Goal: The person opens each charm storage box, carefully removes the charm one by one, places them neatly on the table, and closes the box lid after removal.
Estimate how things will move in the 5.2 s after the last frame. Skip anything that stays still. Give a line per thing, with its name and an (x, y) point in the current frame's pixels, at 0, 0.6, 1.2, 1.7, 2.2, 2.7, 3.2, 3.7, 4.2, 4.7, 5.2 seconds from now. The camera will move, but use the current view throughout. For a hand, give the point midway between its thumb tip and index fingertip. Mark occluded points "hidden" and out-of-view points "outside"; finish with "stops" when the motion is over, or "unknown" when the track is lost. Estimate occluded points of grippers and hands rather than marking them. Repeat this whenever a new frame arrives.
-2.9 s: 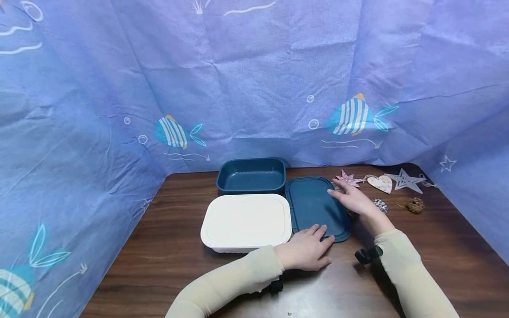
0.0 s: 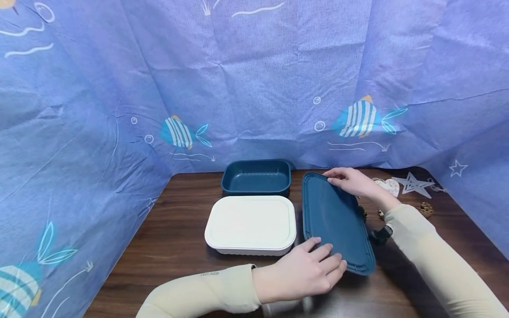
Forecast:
dark teal box lid: (336, 222) (333, 209) (323, 189) (311, 180) (299, 174) (295, 168) (270, 137) (256, 136) (252, 154) (250, 164) (254, 167)
left hand: (343, 269) (326, 233) (301, 207) (274, 187) (249, 177) (229, 170) (205, 147) (205, 142) (211, 156) (213, 170) (220, 174)
right hand: (327, 178) (329, 179) (346, 155) (356, 154) (333, 159) (319, 158) (312, 148) (301, 140) (291, 153) (287, 164) (289, 164)

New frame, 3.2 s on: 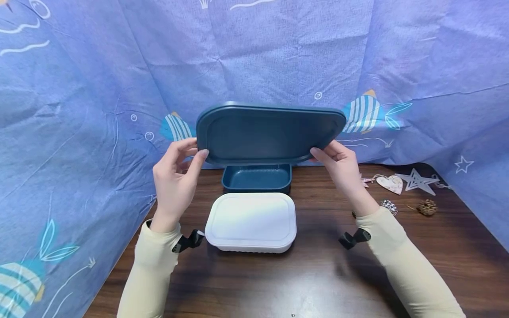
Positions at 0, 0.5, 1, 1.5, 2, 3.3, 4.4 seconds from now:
dark teal box lid: (269, 134) (255, 133) (251, 151) (250, 162) (254, 164) (257, 170) (258, 171)
left hand: (202, 146) (203, 140) (210, 154) (213, 167) (220, 171) (225, 174) (227, 174)
right hand: (312, 146) (302, 137) (291, 150) (287, 161) (289, 161) (291, 165) (290, 169)

